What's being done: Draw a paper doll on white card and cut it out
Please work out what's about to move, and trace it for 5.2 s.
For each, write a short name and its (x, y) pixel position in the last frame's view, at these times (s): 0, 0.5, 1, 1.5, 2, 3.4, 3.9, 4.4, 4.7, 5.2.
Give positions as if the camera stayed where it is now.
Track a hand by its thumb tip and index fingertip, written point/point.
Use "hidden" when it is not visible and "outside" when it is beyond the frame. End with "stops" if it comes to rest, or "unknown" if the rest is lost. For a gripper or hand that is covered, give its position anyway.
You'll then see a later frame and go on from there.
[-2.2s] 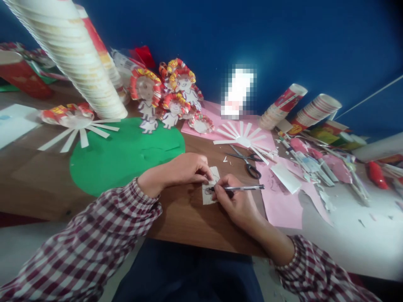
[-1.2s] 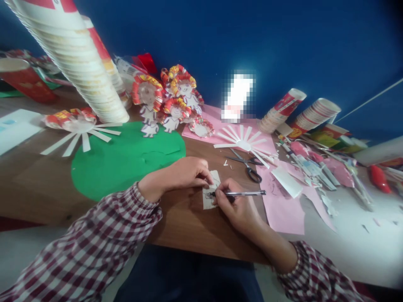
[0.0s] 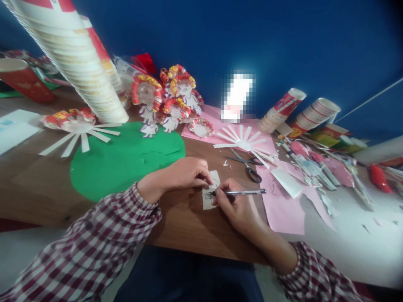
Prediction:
black and clear pen: (239, 193) (239, 192) (267, 192) (230, 191) (283, 174) (297, 207) (268, 212) (281, 192) (260, 184) (256, 191)
small white paper doll template: (210, 191) (210, 191) (213, 189) (218, 182) (241, 178) stops
left hand: (209, 185)/(211, 186) (209, 185)/(212, 186) (213, 176)/(216, 176) (206, 170)/(207, 167) (202, 202)/(199, 188) (197, 207)/(199, 201) (200, 209)/(201, 203) (201, 209)/(202, 203) (219, 234)/(220, 227) (252, 249)/(244, 217)
right hand: (217, 190)/(218, 197) (219, 189)/(220, 195) (245, 177)/(239, 175) (225, 188)/(224, 175) (260, 184)/(258, 162) (308, 204)/(298, 185) (275, 207)/(265, 191) (258, 193)/(248, 190) (243, 191)/(238, 186) (244, 193)/(239, 192)

